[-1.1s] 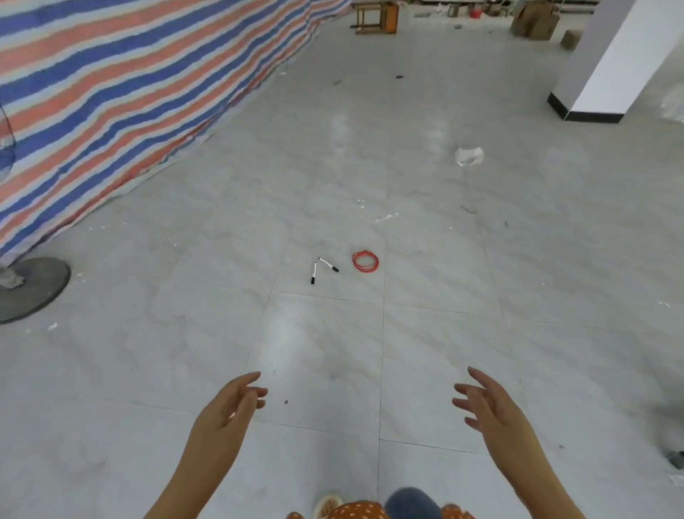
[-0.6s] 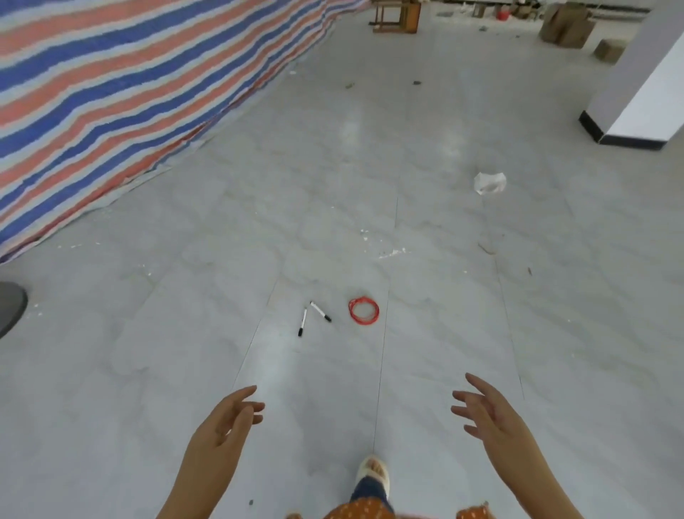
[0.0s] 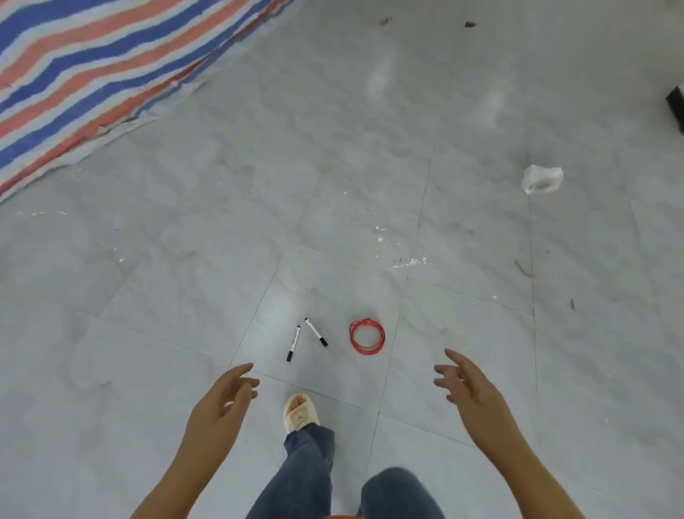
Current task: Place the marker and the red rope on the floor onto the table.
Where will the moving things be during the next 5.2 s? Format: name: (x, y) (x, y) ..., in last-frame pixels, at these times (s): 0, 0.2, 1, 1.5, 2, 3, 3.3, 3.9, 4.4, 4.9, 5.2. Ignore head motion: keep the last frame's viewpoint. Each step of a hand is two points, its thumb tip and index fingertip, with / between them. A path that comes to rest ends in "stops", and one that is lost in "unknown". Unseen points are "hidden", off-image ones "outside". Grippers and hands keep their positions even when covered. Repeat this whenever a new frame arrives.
white marker with black cap: (294, 342) (294, 342) (294, 340) (312, 318) (327, 315) (186, 294) (4, 403) outside outside hidden hidden
white marker with black cap: (316, 332) (316, 332) (316, 332) (316, 332) (327, 334) (200, 319) (56, 415) outside outside hidden hidden
coiled red rope: (367, 336) (367, 336) (370, 339) (367, 321) (377, 319) (321, 269) (230, 264) (83, 395) outside outside outside
left hand: (248, 386)/(257, 368) (280, 339)/(286, 328) (296, 349)/(288, 345) (318, 322)/(310, 326) (327, 322)/(326, 324) (194, 301)/(193, 324) (38, 390)/(60, 414) outside outside unknown
right hand: (445, 372)/(439, 351) (418, 326)/(413, 317) (378, 366)/(371, 353) (359, 334)/(363, 333) (368, 331)/(371, 331) (303, 297)/(309, 294) (214, 303)/(217, 301) (121, 425)/(127, 411) outside outside unknown

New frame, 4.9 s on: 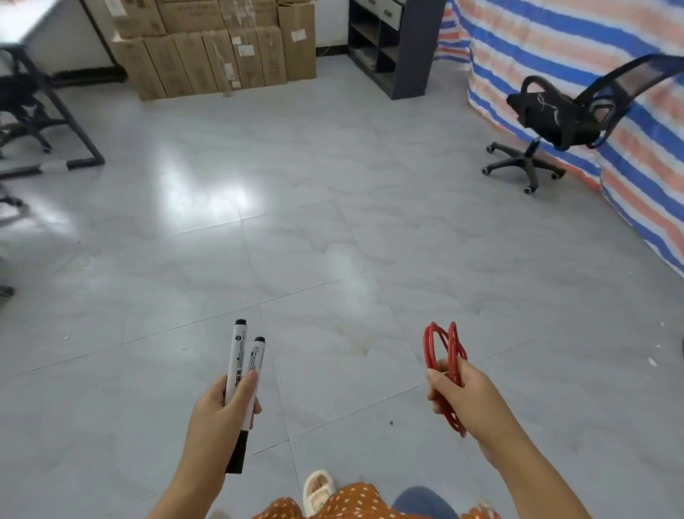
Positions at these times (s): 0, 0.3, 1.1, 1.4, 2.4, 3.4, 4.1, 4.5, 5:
white marker with black cap: (235, 367) (195, 313) (157, 166) (115, 107) (134, 41) outside outside outside outside
white marker with black cap: (249, 398) (197, 291) (163, 106) (113, 58) outside outside outside outside outside
coiled red rope: (447, 375) (388, 303) (286, 139) (242, 107) (215, 41) (181, 1) outside outside outside
left hand: (252, 371)/(255, 398) (213, 313)/(217, 338) (167, 163)/(178, 180) (124, 107)/(132, 121) (141, 41)/(145, 51) outside/(127, 4) outside outside outside
right hand: (426, 372)/(426, 371) (371, 299)/(370, 303) (277, 141)/(278, 144) (233, 107)/(235, 110) (209, 42)/(210, 44) (176, 4)/(177, 3) outside outside outside

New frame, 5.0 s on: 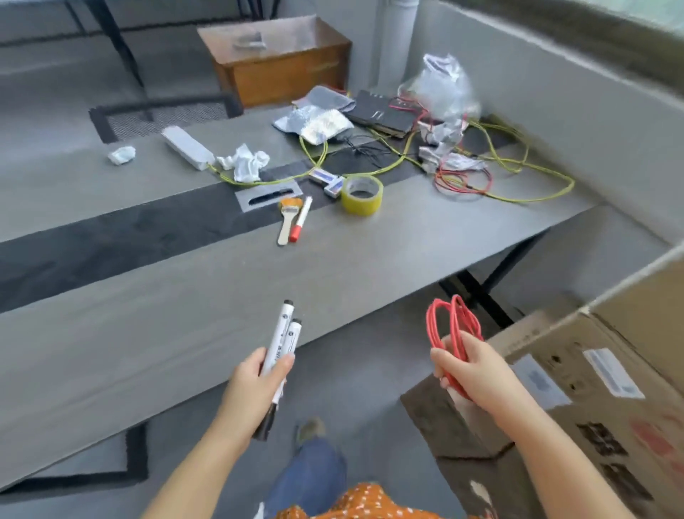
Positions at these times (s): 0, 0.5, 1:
white marker with black cap: (277, 340) (295, 222) (318, 208)
white marker with black cap: (281, 375) (293, 237) (324, 212)
coiled red rope: (455, 342) (399, 219) (391, 227)
left hand: (289, 355)/(284, 373) (296, 231)/(301, 234) (317, 223)/(307, 206)
right hand: (432, 351)/(435, 355) (379, 241)/(390, 237) (374, 250)/(378, 244)

